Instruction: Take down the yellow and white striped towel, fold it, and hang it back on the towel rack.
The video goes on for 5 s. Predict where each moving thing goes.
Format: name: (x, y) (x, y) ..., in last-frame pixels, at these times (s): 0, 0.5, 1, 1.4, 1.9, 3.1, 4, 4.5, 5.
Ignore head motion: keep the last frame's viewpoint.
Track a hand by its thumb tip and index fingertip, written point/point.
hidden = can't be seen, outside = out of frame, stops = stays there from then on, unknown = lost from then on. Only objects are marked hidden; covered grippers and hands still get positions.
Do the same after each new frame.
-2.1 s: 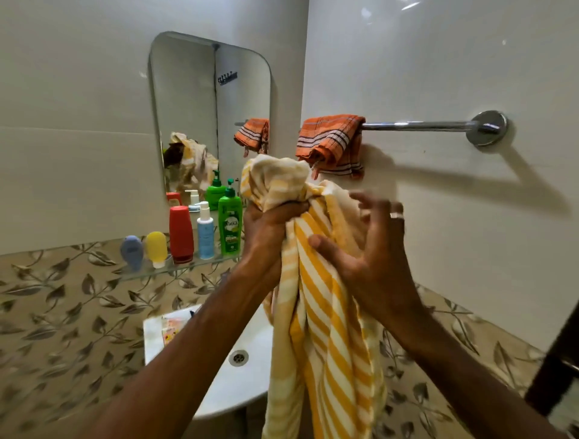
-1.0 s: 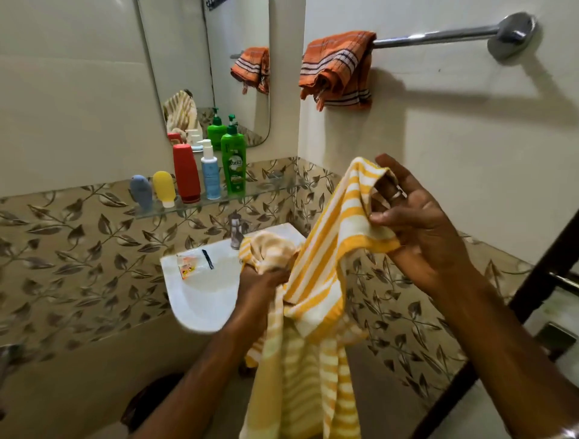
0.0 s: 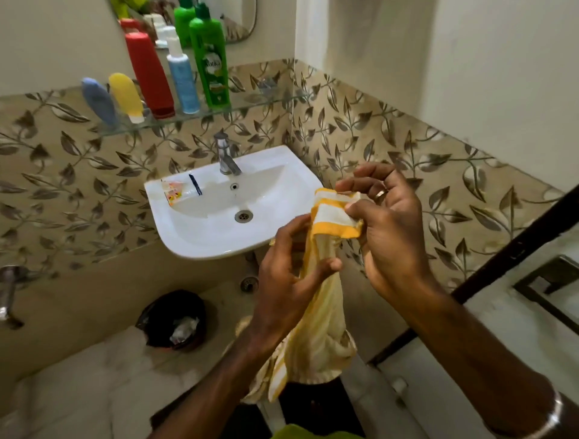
yellow and white striped towel: (318, 312) (295, 320) (307, 311) (319, 317) (306, 331) (293, 360) (301, 369) (285, 372) (301, 377)
left hand: (338, 257)/(311, 218) (297, 260)/(302, 252) (315, 270)/(308, 258) (303, 268)/(302, 266) (280, 280)/(282, 282) (254, 331)/(264, 321) (276, 336)/(283, 330) (233, 341)/(234, 324) (279, 350)/(285, 333)
right hand: (349, 211)/(355, 174) (338, 282)/(325, 245) (312, 262)/(309, 255) (297, 277)/(299, 264) (306, 308)/(302, 314) (298, 330)/(301, 336) (298, 338)/(304, 345) (292, 339)/(292, 342) (287, 346)/(283, 345)

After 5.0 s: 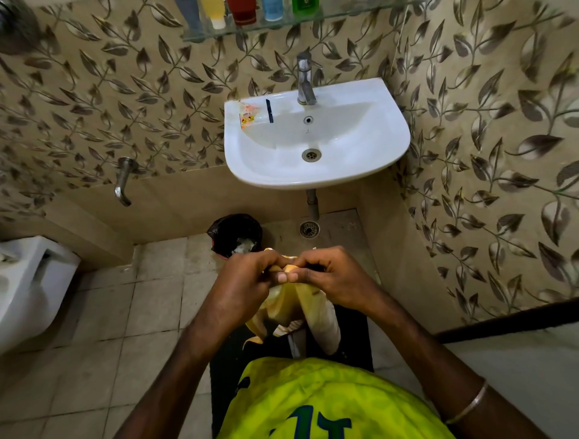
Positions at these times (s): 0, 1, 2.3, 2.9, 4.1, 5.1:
yellow and white striped towel: (294, 308) (292, 297) (291, 285) (309, 302) (292, 297) (282, 291)
left hand: (281, 276)/(292, 262) (274, 271)/(286, 224) (244, 253)/(255, 227) (283, 262)/(297, 257) (277, 258)/(291, 244) (247, 265)/(260, 255)
right hand: (288, 274)/(287, 273) (291, 266)/(295, 268) (299, 255)/(308, 258) (299, 265)/(315, 272) (282, 251)/(285, 253) (315, 243)/(309, 234)

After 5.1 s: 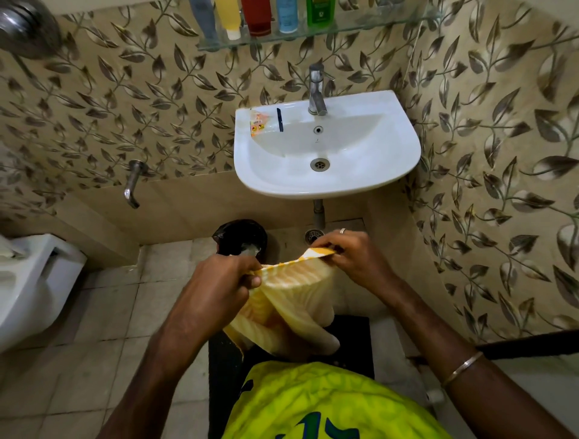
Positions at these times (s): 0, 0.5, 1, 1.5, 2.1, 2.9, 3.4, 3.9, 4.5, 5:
yellow and white striped towel: (285, 303) (283, 291) (305, 311) (302, 306) (303, 307) (307, 307) (303, 307) (309, 316) (299, 303) (319, 312)
left hand: (251, 275)/(264, 266) (238, 250)/(243, 228) (279, 266)/(291, 263) (272, 267)/(285, 262) (287, 264)/(299, 230) (283, 269)/(296, 267) (262, 260)/(274, 241) (294, 274)/(303, 268) (263, 257)/(270, 253) (307, 277)/(311, 274)
right hand: (320, 254)/(315, 245) (310, 251)/(308, 247) (299, 277)/(302, 267) (327, 260)/(320, 254) (305, 268)/(305, 268) (328, 267)/(330, 267) (310, 285)/(314, 283) (310, 289)/(317, 285) (322, 272)/(325, 274) (310, 278)/(312, 276)

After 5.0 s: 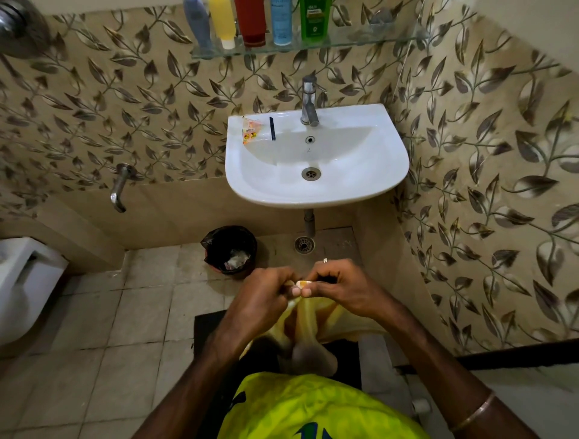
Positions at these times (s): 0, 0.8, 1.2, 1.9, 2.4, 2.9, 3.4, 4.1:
yellow and white striped towel: (309, 326) (290, 317) (304, 326) (301, 313) (301, 324) (303, 322) (297, 322) (306, 321)
left hand: (298, 290)/(302, 287) (265, 265)/(271, 265) (305, 294)/(316, 284) (282, 280)/(289, 279) (288, 285)/(301, 254) (289, 288)/(296, 288) (274, 275)/(280, 267) (282, 284)/(292, 283)
right hand: (301, 291)/(303, 290) (313, 295)/(315, 293) (305, 291)/(307, 288) (323, 283)/(324, 280) (304, 298)/(305, 294) (321, 290)/(321, 287) (317, 298)/(316, 295) (331, 290)/(330, 287)

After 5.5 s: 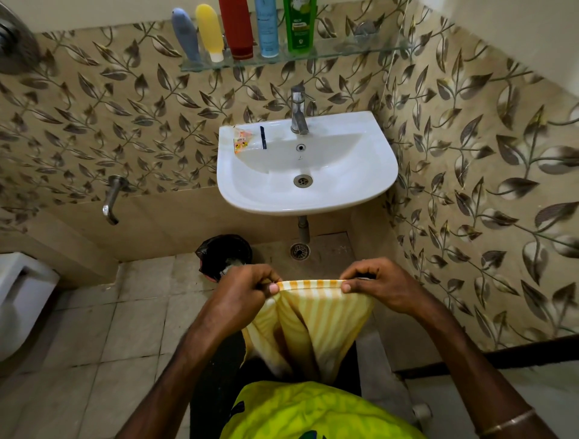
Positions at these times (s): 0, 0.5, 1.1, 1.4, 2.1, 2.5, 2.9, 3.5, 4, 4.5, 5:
yellow and white striped towel: (306, 324) (292, 312) (298, 317) (308, 324) (307, 326) (301, 328) (299, 323) (303, 323) (303, 316) (309, 327) (305, 326)
left hand: (275, 285)/(284, 285) (261, 267)/(268, 269) (275, 266)/(269, 262) (277, 260)/(284, 256) (288, 270)/(295, 263) (290, 279)/(295, 273) (271, 260)/(280, 257) (275, 257)/(282, 254) (270, 251)/(281, 253) (313, 276)/(305, 282) (294, 267)/(293, 270)
right hand: (342, 288)/(338, 284) (354, 294)/(347, 287) (335, 289)/(333, 280) (307, 280)/(302, 269) (296, 276)/(307, 270) (293, 291)/(289, 272) (295, 284)/(295, 279) (295, 289)/(287, 286) (301, 287)/(305, 279) (311, 301)/(307, 291) (320, 295)/(320, 290)

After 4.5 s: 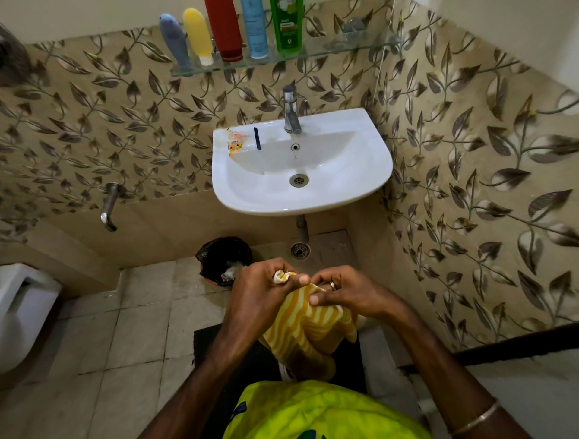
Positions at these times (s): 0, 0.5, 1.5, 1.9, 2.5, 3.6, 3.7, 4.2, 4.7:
left hand: (308, 275)/(300, 281) (289, 266)/(288, 270) (288, 280)/(290, 263) (315, 297)/(300, 295) (296, 291)/(288, 284) (290, 297)/(286, 288) (286, 294)/(280, 284) (304, 300)/(302, 285) (289, 296)/(289, 283)
right hand: (307, 299)/(304, 290) (316, 294)/(316, 288) (317, 294)/(318, 289) (307, 301)/(309, 295) (322, 303)/(323, 291) (325, 307)/(322, 296) (320, 304)/(320, 294) (306, 307)/(308, 296) (328, 309)/(323, 294)

